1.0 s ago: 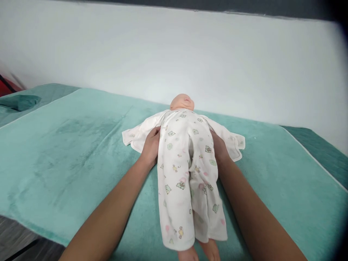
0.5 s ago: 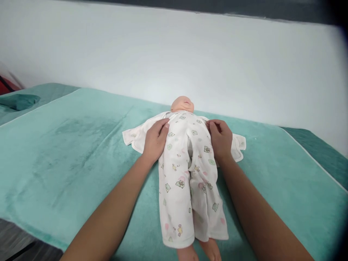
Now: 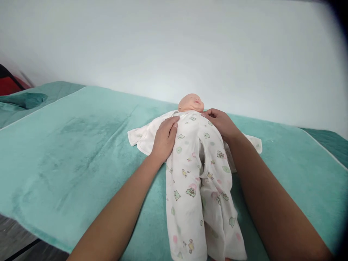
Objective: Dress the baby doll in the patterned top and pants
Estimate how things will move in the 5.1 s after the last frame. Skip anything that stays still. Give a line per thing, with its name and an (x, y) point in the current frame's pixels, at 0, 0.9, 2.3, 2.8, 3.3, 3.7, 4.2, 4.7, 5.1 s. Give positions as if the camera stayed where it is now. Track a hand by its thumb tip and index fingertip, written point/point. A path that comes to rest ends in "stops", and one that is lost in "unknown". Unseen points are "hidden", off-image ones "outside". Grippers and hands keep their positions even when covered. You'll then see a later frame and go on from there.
baby doll: (195, 134) (194, 135) (199, 148) (199, 147) (201, 149) stops
white patterned baby pants: (200, 178) (201, 177) (205, 182) (205, 177) (206, 189) (206, 189) (204, 194) (205, 204) (206, 203)
left hand: (176, 124)/(181, 119) (172, 118)/(171, 122) (185, 179)/(186, 167) (178, 172)/(179, 174) (171, 183)/(173, 187) (180, 252)/(182, 235) outside outside outside

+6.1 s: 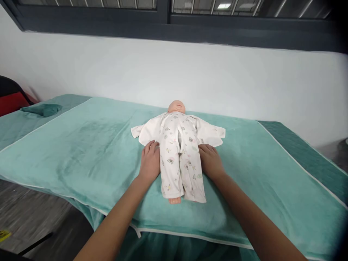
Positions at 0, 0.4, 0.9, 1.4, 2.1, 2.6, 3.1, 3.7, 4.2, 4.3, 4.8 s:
white patterned baby top: (178, 121) (178, 121) (179, 124) (177, 126) (175, 127) stops
left hand: (161, 154)/(164, 148) (159, 155)/(163, 153) (156, 155)/(158, 156) (155, 155)/(158, 156) (154, 155)/(157, 157) (153, 156)/(156, 157) (150, 153)/(151, 150) (144, 141)/(139, 137) (166, 122)/(170, 125) (183, 133)/(185, 137) (170, 147)/(178, 140)
right hand: (198, 155)/(194, 153) (200, 156)/(199, 158) (217, 141)/(222, 141) (185, 142)/(187, 145) (200, 158)/(200, 161) (203, 132)/(201, 131) (175, 122)/(176, 117) (175, 123)/(177, 115) (176, 123)/(176, 115) (180, 120)/(178, 115) (171, 117)/(173, 118)

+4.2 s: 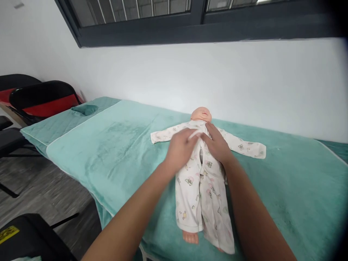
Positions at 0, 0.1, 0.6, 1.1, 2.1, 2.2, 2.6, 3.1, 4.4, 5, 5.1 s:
left hand: (191, 132)/(195, 136) (211, 148)/(212, 153) (193, 162)/(203, 155) (180, 166)/(184, 167) (202, 119)/(201, 121) (202, 117)/(200, 120) (203, 116)/(203, 117) (205, 114)/(205, 116) (207, 123)/(204, 128) stops
right hand: (202, 133)/(202, 123) (207, 130)/(204, 123) (196, 125)/(197, 126) (209, 122)/(208, 121) (205, 114)/(206, 119) (204, 115)/(204, 119) (205, 117)/(205, 119) (204, 119)/(204, 118) (207, 125)/(208, 131) (209, 122)/(212, 131) (208, 122)/(212, 132)

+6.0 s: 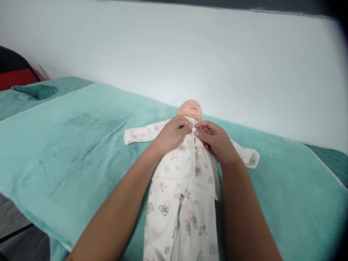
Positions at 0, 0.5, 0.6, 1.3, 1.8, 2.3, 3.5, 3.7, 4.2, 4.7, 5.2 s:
left hand: (193, 124)/(188, 136) (194, 128)/(191, 135) (195, 127)/(192, 135) (189, 127)/(186, 136) (193, 143)/(187, 146) (194, 149)/(192, 151) (198, 147)/(191, 144) (196, 145)/(191, 144) (200, 146)/(190, 144) (195, 147)/(188, 143) (197, 148)/(188, 142)
right hand: (195, 132)/(196, 129) (193, 134)/(196, 129) (193, 133)/(196, 129) (197, 130)/(206, 144) (198, 149)/(209, 154) (198, 152)/(202, 159) (194, 141)/(199, 155) (197, 138)/(200, 153) (191, 155)/(193, 147) (192, 156)/(192, 144) (191, 156)/(191, 143)

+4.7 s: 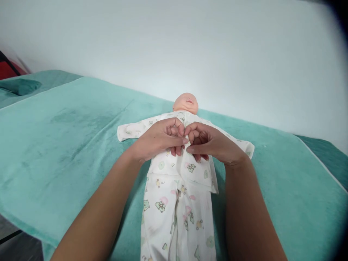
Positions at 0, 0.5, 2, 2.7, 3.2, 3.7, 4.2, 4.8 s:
white patterned baby pants: (178, 215) (178, 215) (178, 215) (178, 215) (178, 215) (178, 215) (178, 215) (179, 223)
left hand: (190, 141)/(183, 137) (193, 142)/(184, 136) (174, 134)/(169, 143) (137, 164)/(143, 173) (121, 133)/(127, 119) (112, 139)/(115, 126) outside/(142, 241) outside
right hand: (187, 150)/(188, 139) (187, 151)/(186, 137) (194, 131)/(191, 133) (149, 168)/(149, 177) (147, 188)/(140, 189) outside/(130, 251) outside outside

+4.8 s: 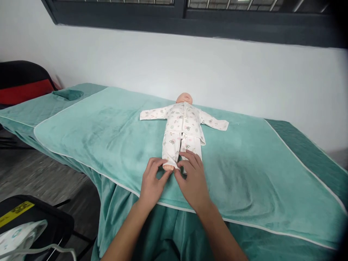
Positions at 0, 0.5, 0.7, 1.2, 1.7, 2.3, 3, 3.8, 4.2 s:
left hand: (169, 169)/(168, 162) (167, 172)/(167, 164) (172, 173)/(174, 165) (162, 162)/(161, 169) (166, 120)/(166, 125) (162, 127)/(162, 128) (163, 129)/(164, 132) (160, 128)/(161, 130) (162, 124)/(165, 128)
right hand: (179, 167)/(177, 169) (192, 176)/(196, 166) (194, 176)/(195, 180) (196, 176)/(196, 182) (197, 125)/(194, 129) (197, 130)/(196, 130) (199, 128)/(197, 130) (181, 134)/(178, 136) (199, 121)/(199, 125)

